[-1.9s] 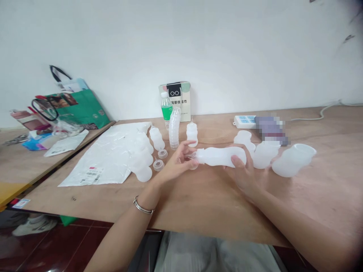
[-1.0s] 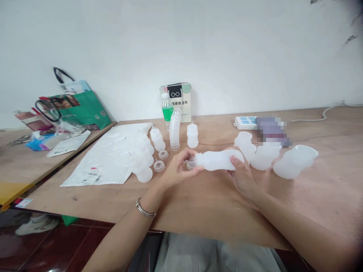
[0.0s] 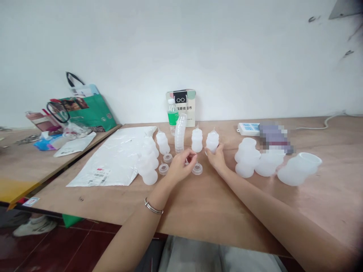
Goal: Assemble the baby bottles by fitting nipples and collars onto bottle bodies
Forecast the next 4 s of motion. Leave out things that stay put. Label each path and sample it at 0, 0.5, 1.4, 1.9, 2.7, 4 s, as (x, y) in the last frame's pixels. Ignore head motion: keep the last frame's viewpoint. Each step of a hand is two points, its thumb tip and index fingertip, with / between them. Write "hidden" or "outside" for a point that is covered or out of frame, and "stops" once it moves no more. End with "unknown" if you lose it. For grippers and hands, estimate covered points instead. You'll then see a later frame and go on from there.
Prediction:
frosted baby bottle body: (247, 159) (247, 159) (230, 162) (222, 163) (217, 165) (217, 170)
clear collar with nipple: (197, 169) (196, 167) (197, 168) (201, 161) stops
left hand: (197, 157)/(197, 158) (204, 171)/(202, 165) (202, 172)/(202, 168) (200, 157)/(199, 156) (200, 156)/(197, 157) (204, 168)/(201, 159)
right hand: (206, 147)/(213, 144) (206, 140)/(209, 137) unknown

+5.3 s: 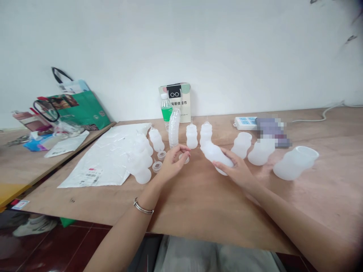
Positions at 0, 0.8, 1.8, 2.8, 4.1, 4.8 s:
frosted baby bottle body: (217, 157) (212, 161) (208, 166) (206, 175) (207, 185) (209, 167)
clear collar with nipple: (185, 159) (185, 159) (191, 157) (188, 166) (186, 164) (204, 155)
left hand: (189, 152)/(190, 152) (189, 160)/(185, 156) (198, 171)/(199, 147) (197, 169)/(204, 160) (200, 172)/(213, 161) (224, 171)/(231, 159)
right hand: (213, 161)/(212, 149) (209, 168)/(208, 154) (206, 175)/(202, 159) (204, 184)/(197, 166) (209, 176)/(199, 184) (202, 181)/(192, 162)

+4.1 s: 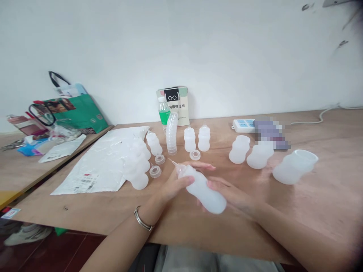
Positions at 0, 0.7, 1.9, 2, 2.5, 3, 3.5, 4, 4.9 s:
frosted baby bottle body: (204, 192) (207, 172) (219, 149) stops
clear collar with nipple: (183, 171) (202, 161) (221, 139) (221, 139) (220, 139) stops
frosted baby bottle body: (239, 150) (239, 150) (239, 150) (239, 150) (239, 150) (239, 150) (239, 150) (239, 147) (219, 171)
left hand: (197, 179)/(210, 166) (222, 178)/(229, 164) (197, 162)/(199, 150) (198, 163)/(200, 153) (201, 165)/(202, 161) (198, 164)/(201, 161) (197, 163)/(201, 158) (199, 164)/(203, 154) (200, 164)/(203, 154)
right hand: (206, 182)/(196, 190) (199, 187)/(189, 167) (213, 155)/(221, 144) (213, 155)/(220, 142) (213, 155)/(221, 139) (213, 157)/(220, 140) (216, 162)/(225, 147) (236, 147)/(238, 135) (217, 165)/(213, 163)

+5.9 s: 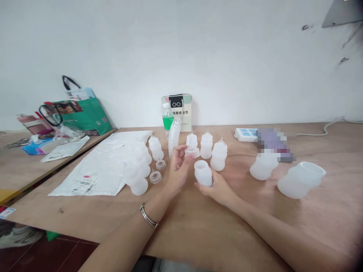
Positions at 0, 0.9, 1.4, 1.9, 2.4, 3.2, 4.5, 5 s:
frosted baby bottle body: (204, 175) (206, 174) (205, 172) (207, 173) (208, 173) (209, 172) (212, 174) (211, 174)
clear collar with nipple: (192, 152) (205, 162) (203, 161) (206, 162) (206, 161) (205, 162) (210, 162) (210, 162)
left hand: (193, 155)/(190, 147) (211, 169)/(202, 160) (212, 167)/(204, 156) (212, 167)/(204, 161) (209, 167)/(205, 156) (210, 167)/(206, 161) (194, 155)/(195, 151) (198, 160)/(199, 155)
right hand: (196, 184)/(199, 176) (200, 185)/(199, 173) (199, 182)/(200, 169) (201, 182)/(201, 168) (201, 182)/(201, 169) (202, 181)/(205, 171) stops

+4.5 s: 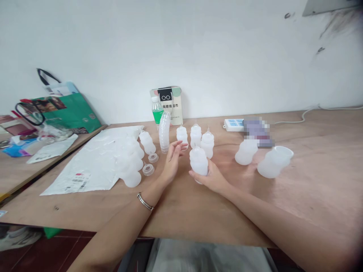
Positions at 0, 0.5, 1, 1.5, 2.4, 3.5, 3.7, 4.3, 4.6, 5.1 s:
frosted baby bottle body: (199, 163) (198, 163) (194, 166) (193, 170) (194, 169) (187, 145) stops
clear collar with nipple: (197, 152) (196, 152) (190, 156) (187, 161) (194, 156) (190, 135) stops
frosted baby bottle body: (246, 152) (246, 152) (246, 152) (246, 152) (246, 152) (246, 152) (242, 152) (232, 148) (201, 174) (196, 166)
clear collar with nipple: (153, 157) (153, 157) (153, 157) (153, 157) (153, 157) (153, 157) (155, 158) (159, 159) (161, 160) (175, 157)
left hand: (181, 147)/(183, 143) (184, 151)/(186, 146) (196, 160)/(201, 158) (196, 164)/(206, 158) (203, 173)/(205, 157) (186, 154)/(182, 146) (165, 151)/(163, 149) (153, 158)/(154, 157) (162, 159)/(161, 158) (179, 157)/(175, 156)
right hand: (190, 171)/(192, 159) (190, 172)/(193, 159) (188, 178)/(187, 167) (187, 183)/(185, 170) (188, 178)/(189, 164) (210, 155)/(210, 147) (231, 141)/(236, 134) (243, 138)/(239, 137) (203, 166)/(198, 167) (190, 173)/(194, 162)

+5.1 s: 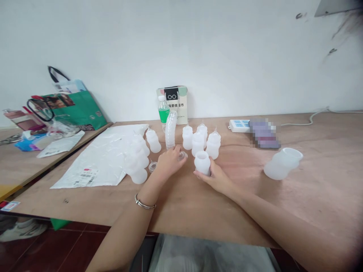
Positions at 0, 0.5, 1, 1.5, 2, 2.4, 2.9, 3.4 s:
frosted baby bottle body: (202, 165) (202, 163) (202, 162) (201, 165) (203, 166) (203, 167) (207, 166) (210, 165)
clear collar with nipple: (182, 156) (200, 152) (201, 152) (200, 153) (202, 153) (201, 152) (208, 150) (213, 149)
left hand: (186, 156)/(182, 154) (204, 159)/(206, 150) (208, 163)/(210, 153) (208, 167)/(210, 157) (200, 167)/(208, 153) (203, 179)/(212, 158) (193, 168)/(198, 148) (196, 166)/(201, 151)
right hand: (196, 172)/(200, 161) (195, 171)/(197, 158) (197, 171)/(196, 157) (196, 173)/(195, 155) (197, 172)/(196, 158) (196, 174)/(195, 159) (200, 170)/(200, 160) (202, 169)/(202, 161)

